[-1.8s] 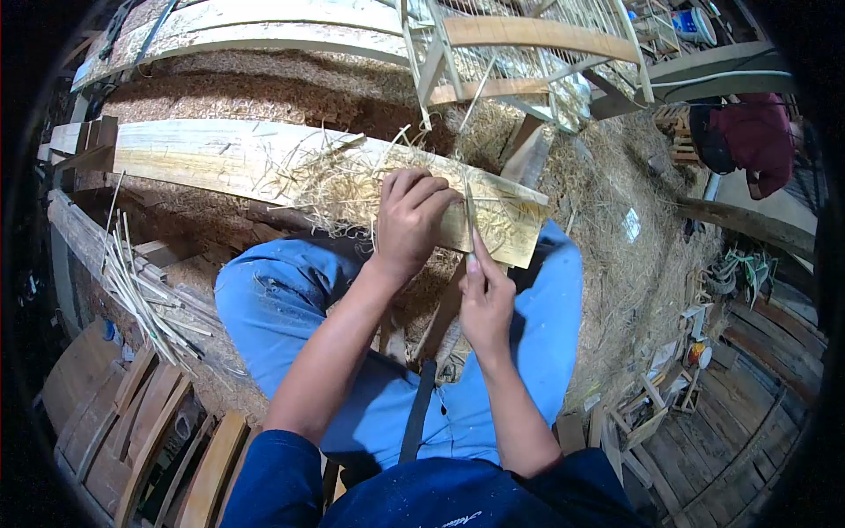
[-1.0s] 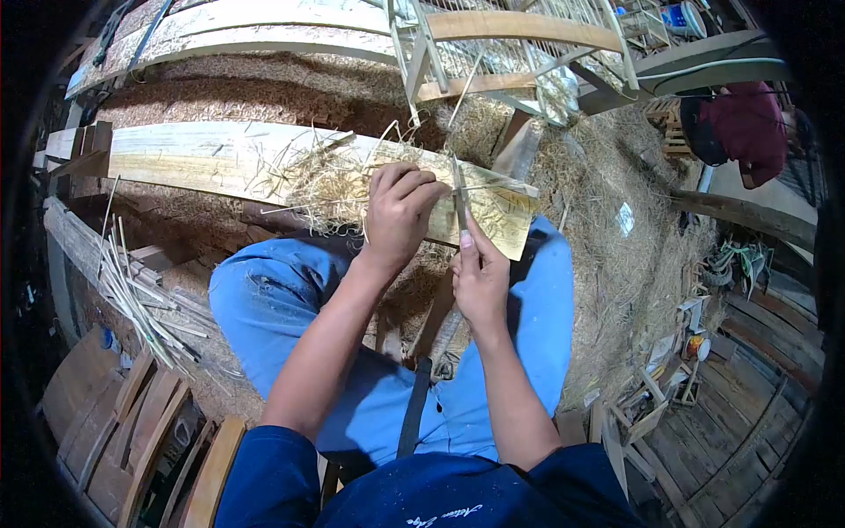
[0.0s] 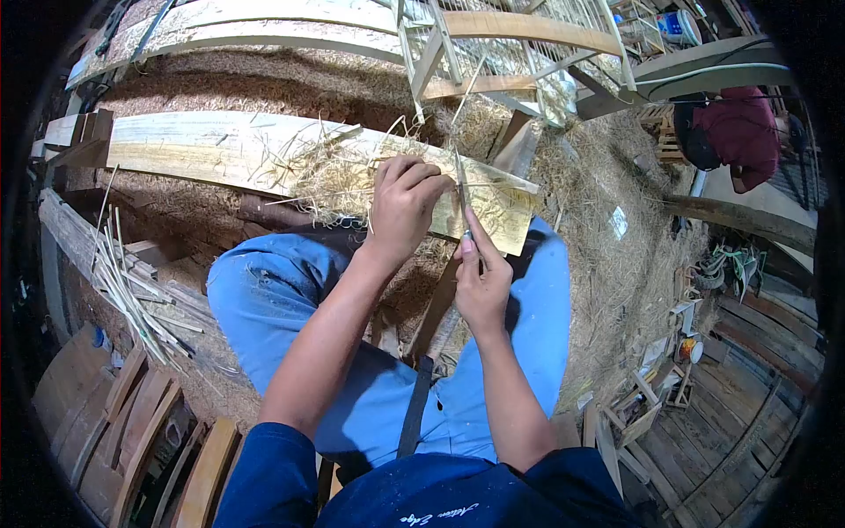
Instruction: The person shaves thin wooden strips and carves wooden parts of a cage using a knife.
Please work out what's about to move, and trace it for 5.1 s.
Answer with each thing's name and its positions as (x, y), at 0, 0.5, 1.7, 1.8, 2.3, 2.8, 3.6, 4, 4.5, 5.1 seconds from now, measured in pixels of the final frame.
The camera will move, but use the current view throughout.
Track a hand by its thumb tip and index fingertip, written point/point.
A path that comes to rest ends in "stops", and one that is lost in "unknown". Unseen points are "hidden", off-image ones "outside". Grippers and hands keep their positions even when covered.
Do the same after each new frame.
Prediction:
knife with steel blade and dark handle: (465, 206) (464, 208) (463, 207) (465, 206) (463, 202) (463, 204) (458, 187) (477, 209) (510, 209) (547, 214)
thin wooden strip: (430, 185) (430, 185) (427, 187) (428, 187) (427, 186) (428, 186) (429, 185) (427, 185) (422, 196) (445, 246)
left hand: (441, 191)/(447, 181) (436, 191)/(443, 181) (432, 194)/(440, 182) (435, 198)/(443, 186) (432, 193)/(439, 179) (434, 199)/(441, 185) (437, 199)/(443, 188) (435, 193)/(440, 185) (438, 209)/(450, 200) (463, 263)/(481, 254)
right hand: (465, 239)/(470, 208) (467, 252)/(466, 206) (460, 248)/(465, 201) (463, 253)/(469, 207) (469, 239)/(470, 200) (468, 251)/(469, 205) (467, 242)/(469, 196) (473, 239)/(485, 206) (482, 231)/(475, 245) (505, 241)/(495, 257)

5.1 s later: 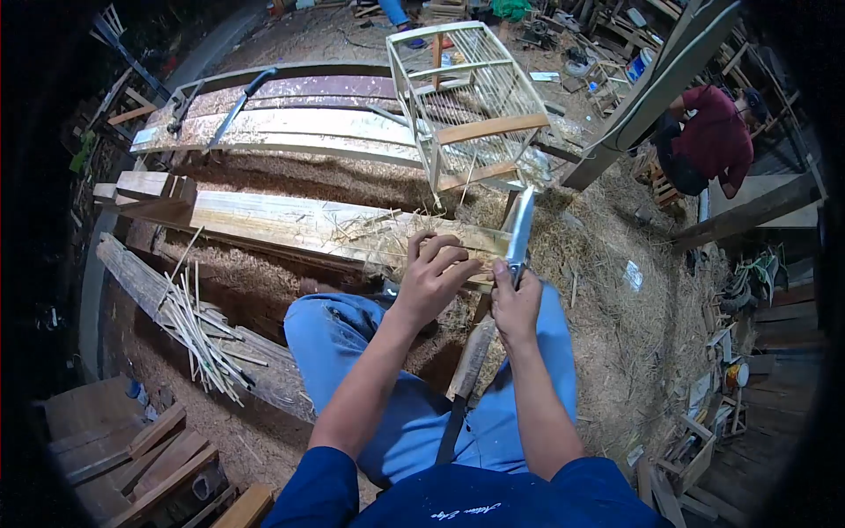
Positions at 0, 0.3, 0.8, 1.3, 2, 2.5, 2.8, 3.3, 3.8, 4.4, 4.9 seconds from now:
knife with steel blade and dark handle: (519, 240) (611, 245) (614, 250) (588, 305) (560, 360) (550, 366) (545, 371) (548, 364) (580, 344) (584, 383) (582, 375)
thin wooden strip: (456, 268) (495, 250) (530, 296) (545, 340) (559, 343) (553, 344) (548, 353) (529, 380) (523, 392) (543, 344) (553, 335)
left hand: (467, 275)/(475, 264) (409, 244)/(409, 237) (442, 319)/(437, 289) (526, 377)/(526, 383) (544, 373)/(542, 381) (537, 374)/(535, 384) (529, 386)/(527, 396) (497, 426)/(493, 434) (491, 438)/(487, 445) (526, 387)/(524, 393) (530, 377)/(532, 383)
right hand: (495, 263)/(492, 278) (585, 259)/(576, 267) (596, 267)/(586, 283) (591, 314)/(578, 308) (572, 378)/(571, 366) (559, 375)/(561, 370) (554, 382)/(556, 380) (554, 376)/(559, 372) (579, 356)/(580, 347) (578, 393)/(578, 370) (584, 390)/(581, 387)

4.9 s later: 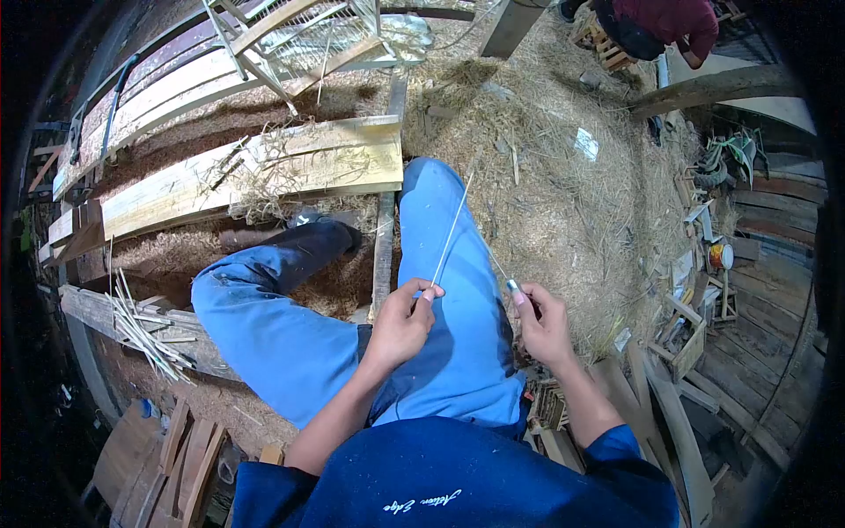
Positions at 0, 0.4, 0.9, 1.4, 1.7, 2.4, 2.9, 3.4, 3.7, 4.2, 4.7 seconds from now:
knife with steel blade and dark handle: (507, 279) (471, 277) (466, 272) (471, 268) (462, 279) (459, 278) (463, 269) (457, 282) (454, 282) (467, 267) (456, 283)
thin wooden strip: (453, 231) (456, 235) (445, 273) (439, 281) (465, 248) (465, 249) (431, 304) (464, 252) (462, 265) (425, 323) (467, 253)
left hand: (430, 292)/(438, 297) (443, 287)/(443, 305) (420, 328)/(425, 338) (414, 342)/(420, 346) (450, 291)/(448, 303) (440, 294)/(443, 305) (396, 352)/(400, 365) (448, 300)/(452, 311) (432, 312)/(434, 325) (385, 370)/(388, 383) (441, 300)/(445, 310)
right hand: (512, 299)/(510, 293) (494, 296)/(506, 300) (485, 291)/(501, 302) (488, 291)/(499, 300) (481, 300)/(497, 309) (477, 300)/(494, 308) (476, 293)/(493, 300) (475, 303)/(493, 309) (472, 304)/(492, 311) (479, 289)/(497, 299) (473, 305)/(492, 311)

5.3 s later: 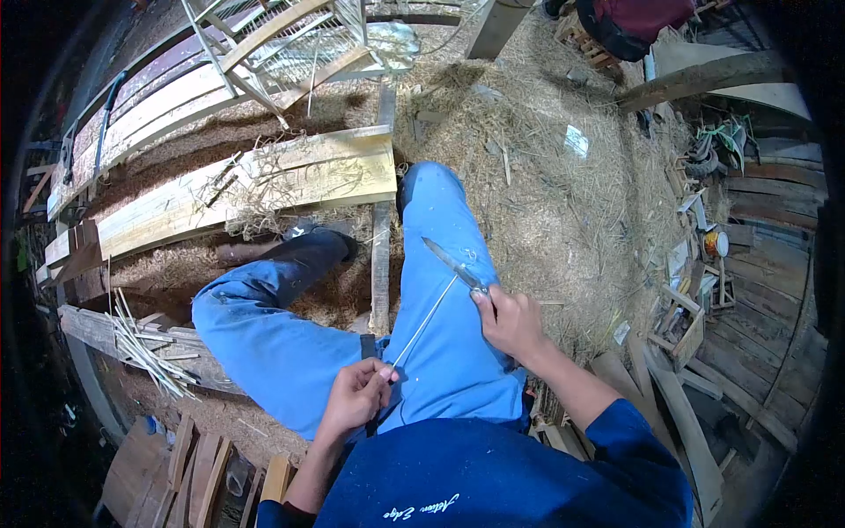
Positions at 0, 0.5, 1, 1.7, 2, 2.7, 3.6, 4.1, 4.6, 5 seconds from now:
knife with steel blade and dark handle: (462, 272) (452, 288) (460, 273) (460, 278) (459, 274) (456, 278) (456, 283) (459, 276) (453, 285) (458, 273)
thin wooden strip: (425, 323) (462, 266) (423, 326) (447, 299) (426, 325) (441, 303) (450, 292) (418, 330) (459, 273) (421, 335)
left hand: (390, 366)/(396, 379) (435, 312)/(442, 323) (388, 372)/(394, 383) (414, 349)/(421, 360) (393, 368)/(402, 379) (416, 353)/(421, 361) (420, 340)/(429, 351) (385, 377)/(395, 386) (432, 320)/(439, 334) (386, 381)/(392, 396)

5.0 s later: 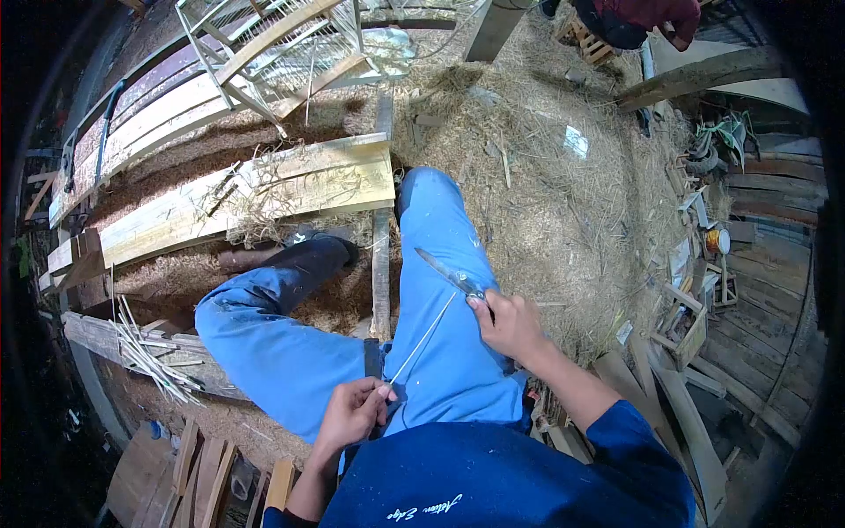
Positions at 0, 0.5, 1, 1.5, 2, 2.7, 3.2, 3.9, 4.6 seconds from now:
knife with steel blade and dark handle: (457, 279) (451, 295) (457, 278) (453, 296) (451, 290) (450, 295) (457, 280) (452, 294) (467, 262)
thin wooden strip: (421, 341) (462, 261) (423, 335) (465, 264) (441, 307) (462, 270) (430, 328) (473, 261) (416, 328)
left hand: (387, 387)/(393, 401) (446, 308)/(452, 320) (390, 382)/(399, 391) (453, 310)/(452, 324) (414, 356)/(416, 367) (445, 317)/(451, 328) (405, 367)/(412, 376) (447, 301)/(454, 312) (385, 374)/(393, 383)

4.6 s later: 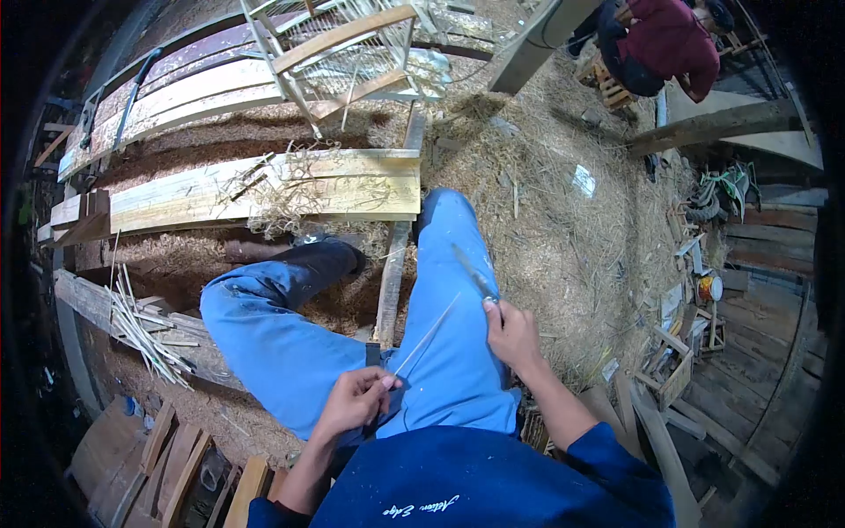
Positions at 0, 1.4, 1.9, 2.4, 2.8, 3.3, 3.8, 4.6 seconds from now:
knife with steel blade and dark handle: (479, 281) (451, 294) (458, 278) (455, 287) (448, 290) (453, 287) (453, 290) (466, 274)
thin wooden strip: (426, 337) (455, 288) (450, 286) (457, 283) (428, 322) (432, 310) (462, 280) (424, 316)
left hand: (392, 377)/(398, 386) (430, 326)/(431, 331) (426, 330)/(431, 337) (437, 318)/(437, 323) (402, 367)/(403, 373) (408, 355)/(408, 357) (441, 319)/(442, 323) (395, 360)/(401, 366)
right hand: (483, 306)/(496, 320) (471, 316)/(464, 298) (477, 300)/(471, 284) (474, 309)/(467, 292) (470, 311)/(462, 294) (475, 310)/(467, 292) (475, 315)/(469, 297) (483, 301)/(477, 281)

